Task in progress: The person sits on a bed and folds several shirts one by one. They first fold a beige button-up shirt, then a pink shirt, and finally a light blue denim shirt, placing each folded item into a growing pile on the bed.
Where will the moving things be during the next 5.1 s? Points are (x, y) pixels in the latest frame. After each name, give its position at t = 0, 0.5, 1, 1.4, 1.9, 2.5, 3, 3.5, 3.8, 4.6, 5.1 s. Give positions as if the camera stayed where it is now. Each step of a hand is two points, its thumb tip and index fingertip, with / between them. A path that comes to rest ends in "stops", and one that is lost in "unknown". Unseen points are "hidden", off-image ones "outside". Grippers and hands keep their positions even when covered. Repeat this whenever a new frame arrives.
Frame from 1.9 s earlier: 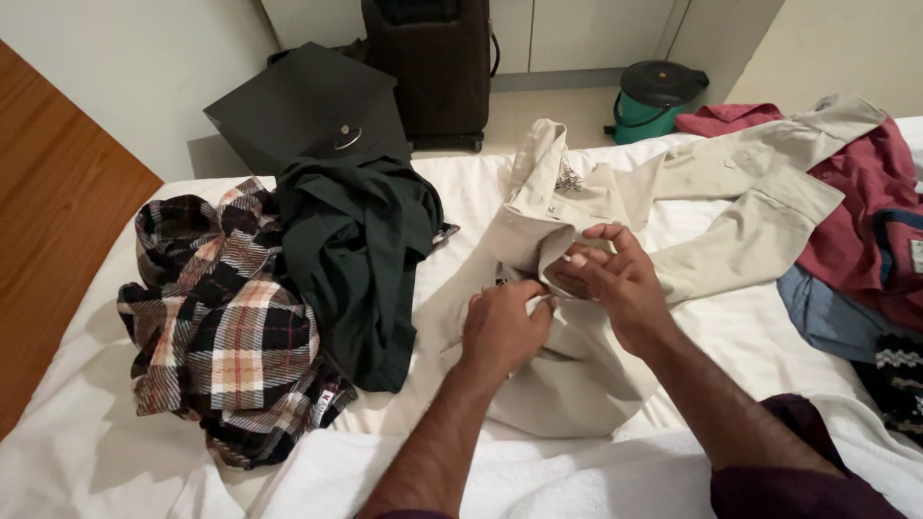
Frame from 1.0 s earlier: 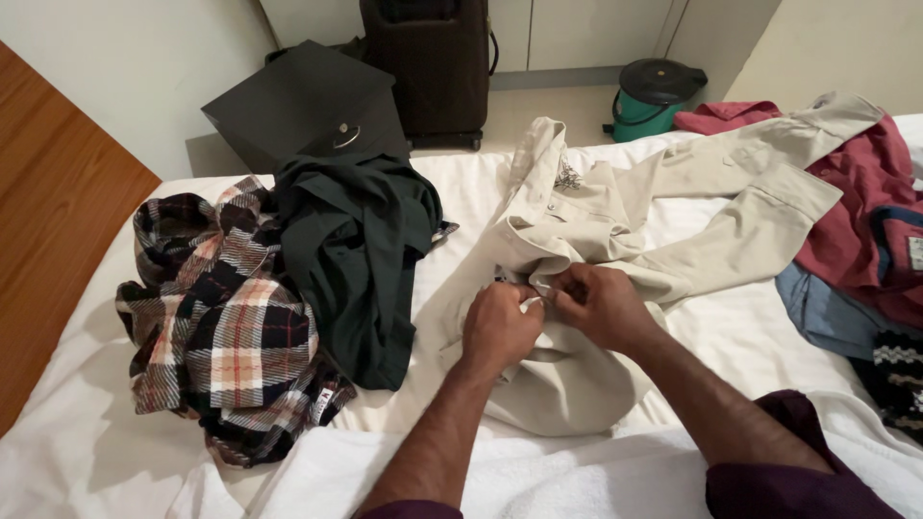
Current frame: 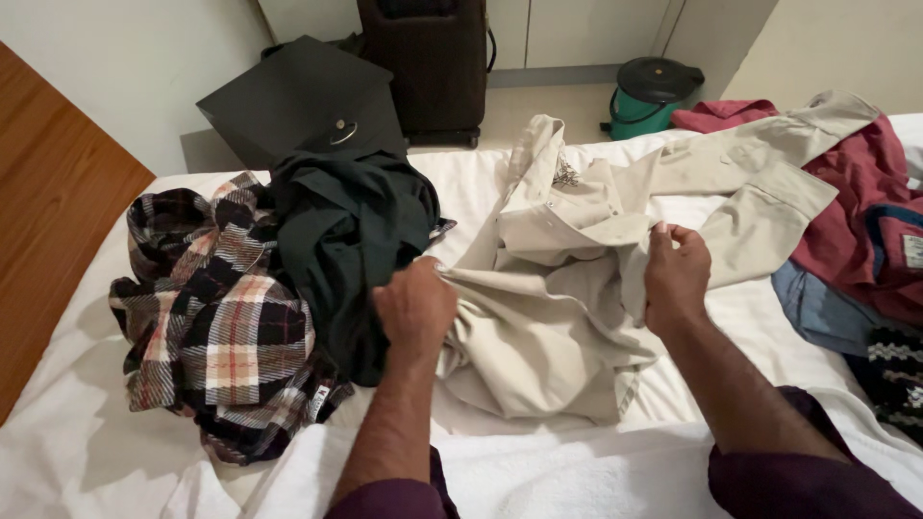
beige button-up shirt: (565, 281) (560, 281) (576, 283) (575, 274) (559, 281) (467, 231) (554, 277) (555, 292) (553, 284) (250, 213) (212, 216)
left hand: (438, 280)/(438, 268) (518, 317)/(503, 281) (472, 352)/(441, 307) (562, 349)/(501, 254) (543, 324)/(525, 286) (447, 245)/(405, 226) (546, 287)/(546, 249) (525, 263)/(526, 249) (532, 280)/(537, 263) (181, 196)/(79, 204) (231, 238)/(88, 233)
right hand: (659, 223)/(656, 230) (573, 269)/(594, 268) (721, 212)/(716, 217) (575, 300)/(640, 235) (562, 291)/(558, 287) (583, 297)/(617, 234) (594, 265)/(582, 262) (595, 261)/(573, 244) (586, 243)/(586, 238) (487, 242)/(481, 223) (245, 317)/(250, 251)

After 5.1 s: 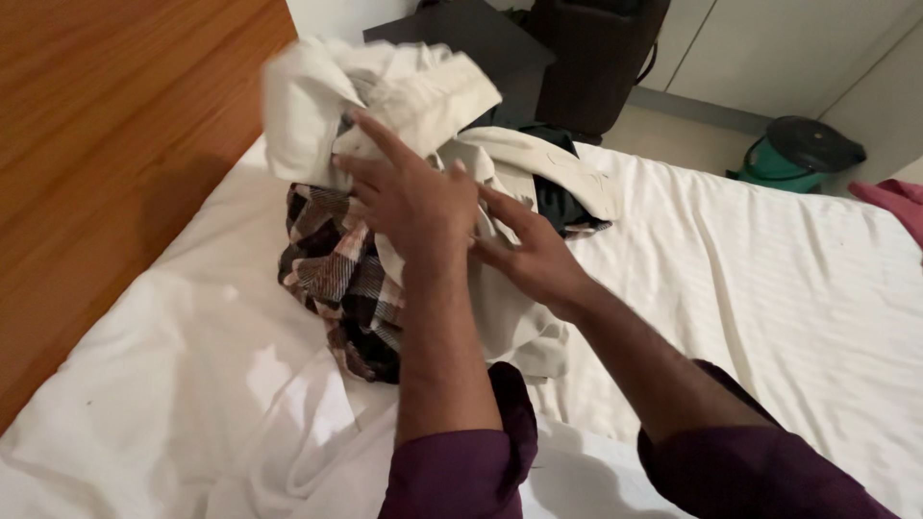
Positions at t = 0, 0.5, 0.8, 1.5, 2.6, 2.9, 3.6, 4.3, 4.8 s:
beige button-up shirt: (433, 137) (544, 191) stops
pink button-up shirt: (900, 202) (900, 202) (900, 202) outside (862, 257) (831, 273) (857, 268) outside outside
left hand: (458, 163)/(350, 117) (645, 230)/(591, 155) (773, 375)/(759, 311) outside (645, 222)/(657, 241) (629, 258)/(630, 280) (660, 271)/(653, 299) (759, 338)/(715, 309) (657, 319)/(684, 287)
right hand: (466, 241)/(472, 181) (778, 286)/(769, 270) outside outside (756, 365)/(785, 282) (705, 369)/(731, 296) (764, 314)/(759, 310) (782, 335)/(798, 282) (756, 366)/(768, 350)

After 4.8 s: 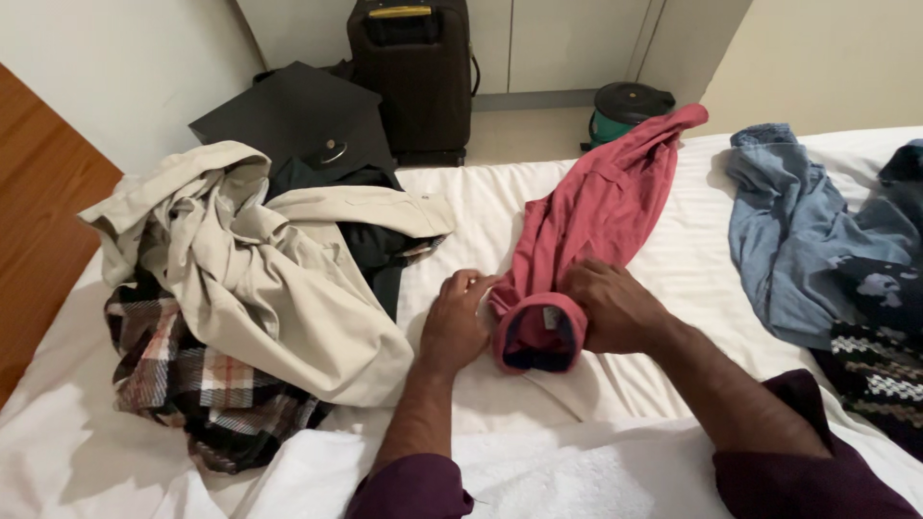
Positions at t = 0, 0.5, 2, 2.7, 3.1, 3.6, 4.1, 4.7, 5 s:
pink button-up shirt: (591, 231) (565, 241) (510, 244) (548, 216) outside (503, 206) (524, 266) (536, 289) (535, 293)
left hand: (485, 316)/(497, 278) (439, 257)/(446, 251) (403, 256)/(412, 253) (404, 204)/(419, 204) (378, 11)/outside (397, 262)/(401, 280) (415, 346)/(404, 345) (492, 322)/(474, 327) (537, 358)/(524, 348)
right hand: (569, 327)/(572, 310) (603, 291)/(618, 269) (604, 308)/(603, 293) (653, 217)/(659, 230) outside (675, 253)/(641, 230) (641, 330)/(630, 292) (572, 356)/(580, 347) (563, 363)/(552, 360)

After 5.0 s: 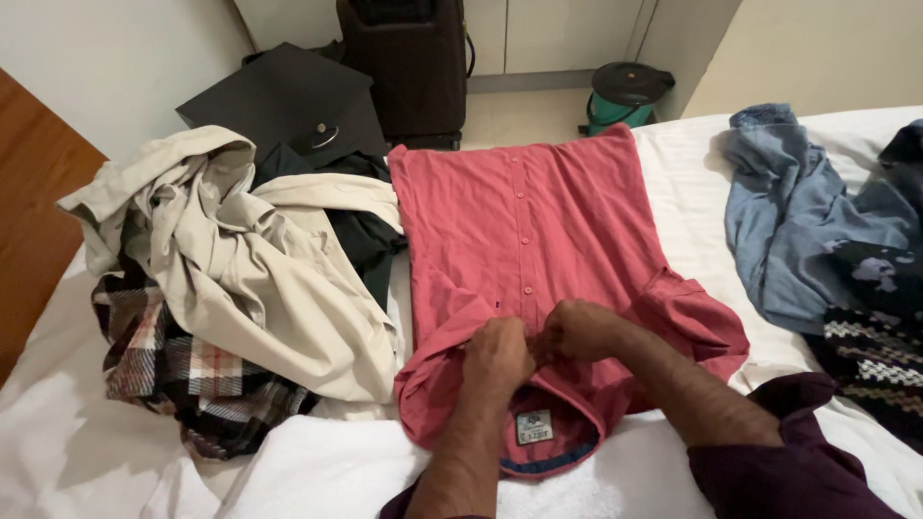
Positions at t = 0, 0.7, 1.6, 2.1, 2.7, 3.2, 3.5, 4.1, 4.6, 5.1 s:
left hand: (534, 346)/(521, 336) (518, 352)/(507, 355) (525, 346)/(519, 342) (527, 352)/(519, 347) (513, 349)/(506, 334) (511, 374)/(513, 354) (518, 355)/(510, 357) (523, 340)/(516, 353) (503, 360)/(486, 345) (540, 336)/(528, 292)
right hand: (559, 350)/(549, 347) (527, 365)/(530, 346) (540, 353)/(539, 346) (543, 345)/(540, 345) (547, 341)/(540, 345) (538, 385)/(543, 374) (542, 350)/(536, 341) (529, 359)/(531, 346) (553, 308)/(559, 312) (573, 338)/(589, 338)

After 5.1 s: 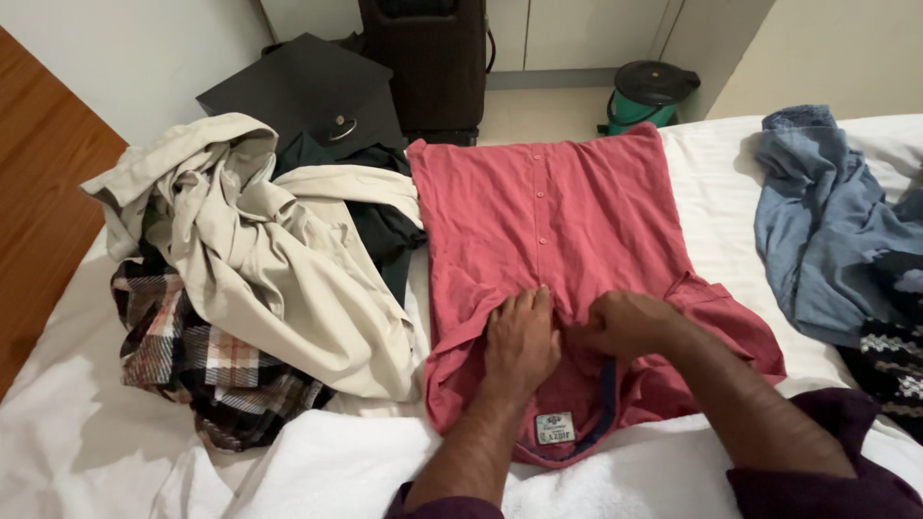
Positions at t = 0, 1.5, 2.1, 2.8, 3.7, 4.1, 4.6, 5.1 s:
left hand: (552, 333)/(541, 288) (551, 303)/(543, 294) (537, 290)/(527, 291) (535, 298)/(533, 291) (524, 294)/(524, 283) (511, 295)/(500, 253) (517, 324)/(519, 320) (546, 335)/(542, 326)
right hand: (585, 336)/(601, 337) (571, 286)/(561, 302) (546, 297)/(552, 286) (552, 299)/(550, 305) (544, 297)/(545, 290) (567, 295)/(558, 292) (576, 342)/(576, 355) (561, 343)/(567, 325)

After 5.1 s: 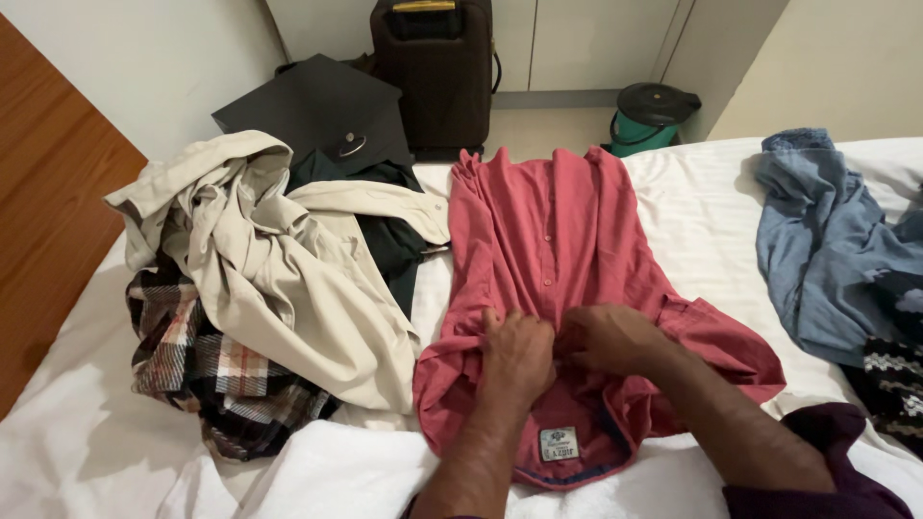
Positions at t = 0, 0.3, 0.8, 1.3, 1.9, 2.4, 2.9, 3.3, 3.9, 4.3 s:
left hand: (549, 350)/(545, 341) (533, 339)/(540, 334) (553, 328)/(545, 319) (548, 320)/(545, 307) (540, 314)/(532, 312) (542, 322)/(540, 316) (526, 312)/(523, 309) (521, 327)/(534, 295) (517, 330)/(509, 280) (521, 328)/(525, 312)
right hand: (564, 359)/(571, 340) (556, 347)/(558, 331) (556, 329)/(553, 319) (562, 315)/(565, 308) (550, 317)/(558, 306) (558, 321)/(557, 318) (548, 336)/(549, 340) (579, 319)/(584, 310) (579, 318)/(572, 314) (556, 338)/(548, 318)

